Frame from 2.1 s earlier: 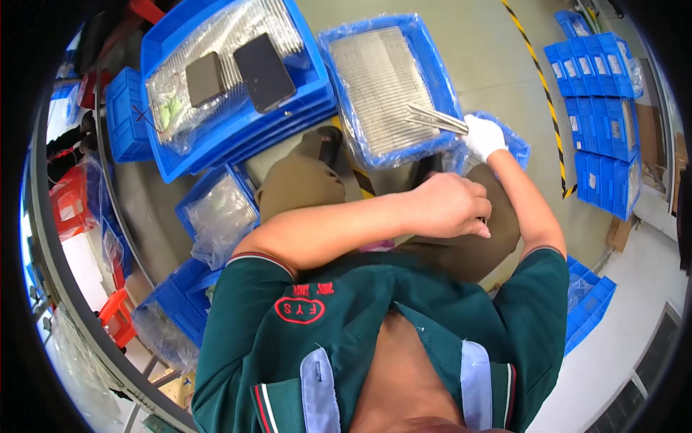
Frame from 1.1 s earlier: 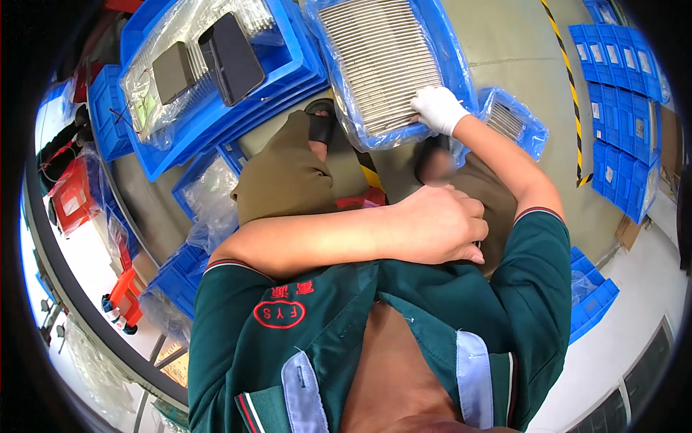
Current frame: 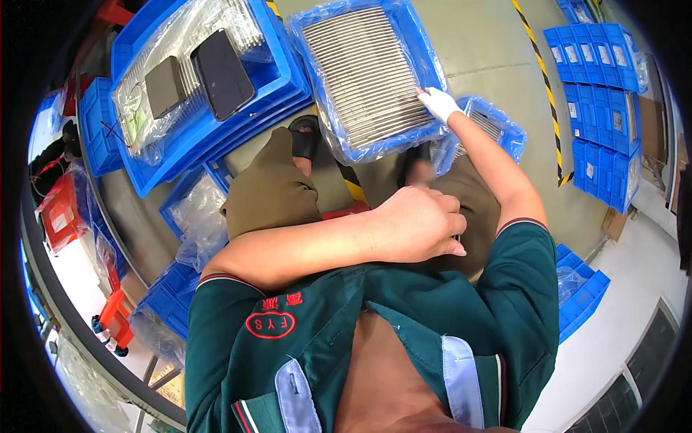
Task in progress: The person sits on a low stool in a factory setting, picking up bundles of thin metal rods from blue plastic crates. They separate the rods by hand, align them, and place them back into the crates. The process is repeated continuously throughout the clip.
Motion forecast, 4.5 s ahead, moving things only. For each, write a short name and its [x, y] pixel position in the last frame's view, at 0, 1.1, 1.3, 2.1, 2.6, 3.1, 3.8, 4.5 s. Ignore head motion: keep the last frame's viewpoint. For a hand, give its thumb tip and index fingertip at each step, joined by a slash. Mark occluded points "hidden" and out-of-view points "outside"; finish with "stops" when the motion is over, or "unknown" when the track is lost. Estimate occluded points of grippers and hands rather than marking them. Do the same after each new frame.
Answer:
bundle of thin metal rods: hidden hidden hidden hidden hidden [445, 179] [445, 174] [462, 188]
left hand: [455, 252]/[448, 233] [454, 252]/[446, 232] [455, 252]/[447, 232] [433, 169]/[426, 166] [408, 147]/[400, 146] [408, 145]/[401, 146] [409, 144]/[396, 145] [427, 155]/[419, 145]
right hand: [417, 91]/[425, 92] [409, 91]/[411, 101] [416, 90]/[415, 100] [472, 214]/[474, 213] [462, 188]/[461, 188] [464, 186]/[460, 188] [461, 186]/[458, 186] [475, 196]/[474, 199]

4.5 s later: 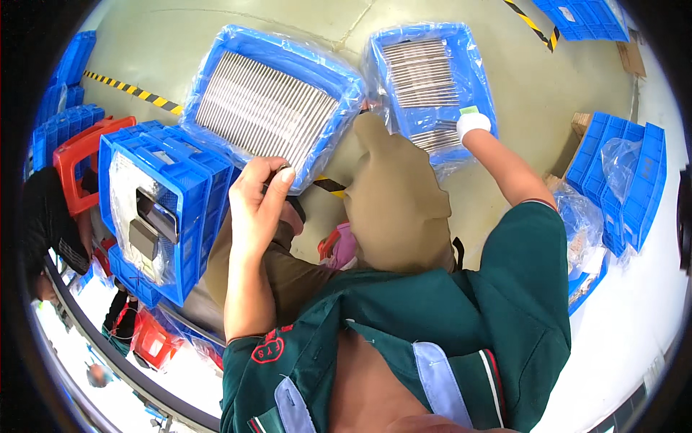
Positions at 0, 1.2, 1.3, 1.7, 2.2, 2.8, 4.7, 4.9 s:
bundle of thin metal rods: [446, 126] [232, 54] [180, 92] [168, 114] [172, 98] [186, 38] [182, 113] [185, 113]
left hand: [289, 172]/[283, 165] [136, 162]/[156, 153] [124, 169]/[140, 157] [131, 162]/[146, 149] [177, 133]/[197, 131] [191, 140]/[213, 141] [130, 161]/[145, 145] [139, 149]/[156, 134]
right hand: [464, 125]/[467, 127] [280, 74]/[295, 79] [228, 113]/[245, 112] [213, 134]/[228, 131] [223, 110]/[232, 103] [205, 70]/[214, 74] [224, 131]/[232, 131] [218, 134]/[226, 132]

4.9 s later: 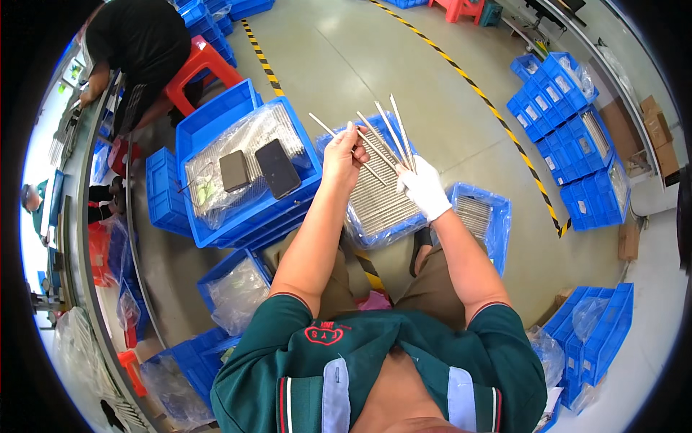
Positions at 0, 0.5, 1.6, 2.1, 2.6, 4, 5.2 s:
bundle of thin metal rods: [389, 141] [394, 134] [444, 120] [402, 147] [398, 149] [385, 144] [386, 169]
left hand: [350, 125]/[364, 131] [379, 144]/[388, 152] [419, 195]/[410, 205] [403, 174]/[404, 189] [402, 171]/[401, 183] [392, 154]/[399, 165] [391, 165]/[396, 176]
right hand: [398, 167]/[398, 170] [400, 163]/[404, 162] [431, 128]/[429, 131] [398, 153]/[398, 161] [413, 145]/[409, 154] [397, 161]/[403, 164] [399, 150]/[400, 157]

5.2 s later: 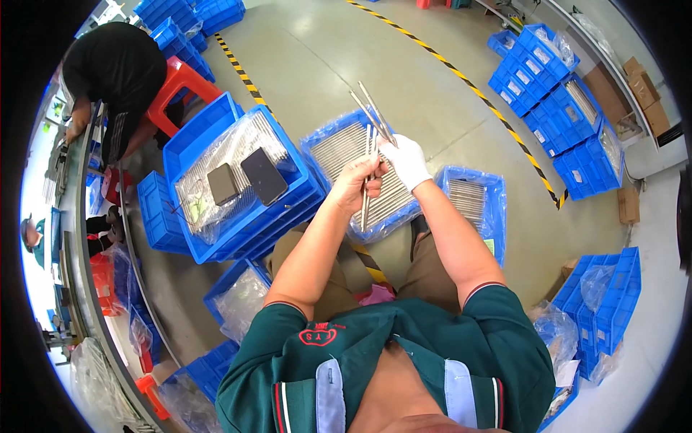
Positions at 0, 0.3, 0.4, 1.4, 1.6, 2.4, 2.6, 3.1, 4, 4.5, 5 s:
bundle of thin metal rods: [370, 162] [340, 156] [332, 157] [364, 159] [359, 158] [382, 175] [377, 183] [324, 153] [344, 157] [355, 159] [363, 163]
left hand: [373, 157]/[380, 168] [338, 133]/[349, 140] [324, 130]/[335, 134] [376, 152]/[383, 159] [375, 152]/[379, 159] [378, 156]/[388, 168] [379, 163]/[388, 175] [317, 126]/[331, 131] [349, 137]/[356, 145] [361, 142]/[372, 148] [373, 150]/[379, 155]
right hand: [381, 141]/[383, 149] [394, 148]/[391, 157] [389, 156]/[387, 162] [382, 157]/[384, 156] [387, 147]/[390, 151] [390, 137]/[390, 146] [375, 147]/[379, 156] [388, 157]/[377, 151] [377, 164]/[375, 143] [376, 154]/[371, 147] [379, 147]/[370, 151]

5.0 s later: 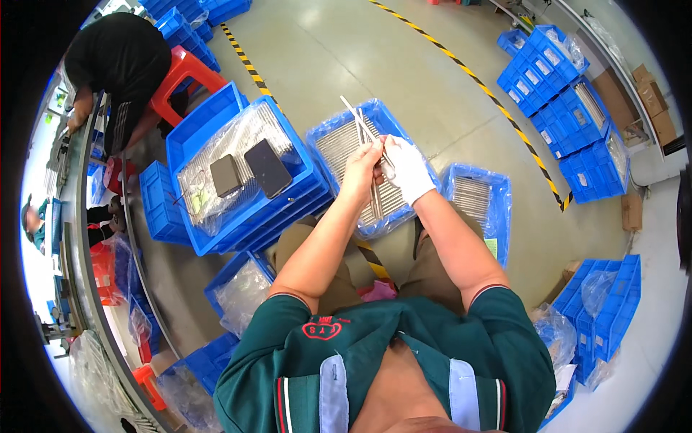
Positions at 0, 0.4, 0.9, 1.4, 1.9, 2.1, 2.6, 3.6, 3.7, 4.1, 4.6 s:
bundle of thin metal rods: [369, 158] [392, 170] [385, 172] [358, 147] [401, 127] [402, 167] [375, 197] hidden hidden hidden hidden
left hand: [379, 145]/[385, 150] [408, 182]/[406, 190] [384, 152]/[392, 164] [361, 135]/[374, 144] [363, 128]/[368, 134] [342, 130]/[355, 139] [340, 145]/[354, 156] [346, 154]/[356, 167] stops
right hand: [386, 142]/[377, 146] [401, 119]/[405, 128] [395, 140]/[394, 154] [387, 146]/[374, 161] [401, 155]/[408, 163] [417, 179]/[423, 170] [385, 198]/[392, 185] [372, 179]/[373, 180] [371, 180]/[373, 180] [371, 182]/[372, 184] [370, 186]/[371, 187]

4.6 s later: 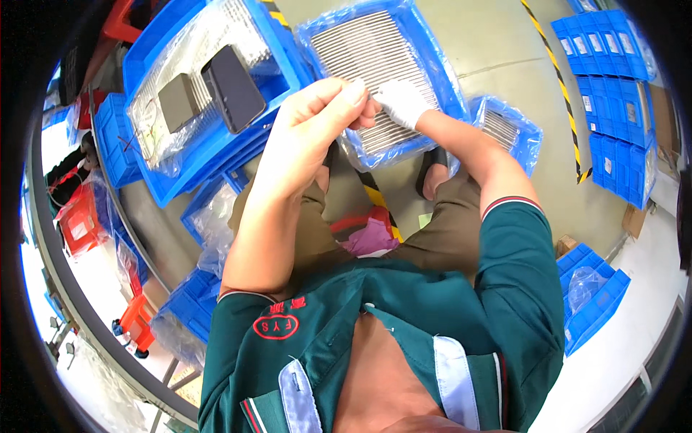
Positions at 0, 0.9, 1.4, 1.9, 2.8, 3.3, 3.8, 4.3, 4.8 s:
bundle of thin metal rods: hidden hidden [470, 161] [464, 166] [479, 179] [482, 191] [552, 123] [391, 33] [422, 18]
left hand: [356, 89]/[370, 112] [395, 104]/[400, 122] [404, 105]/[405, 121] [402, 104]/[399, 121] [413, 110]/[415, 123] [395, 99]/[399, 113] [355, 34]/[370, 60] [283, 11]/[320, 16] [382, 31]/[400, 44]
right hand: [380, 103]/[381, 104] [509, 195]/[511, 193] [488, 172]/[487, 167] [479, 175]/[478, 174] [492, 192]/[492, 192] [480, 199]/[481, 203] [540, 146]/[532, 155] [407, 81]/[408, 81] [426, 64]/[432, 65]

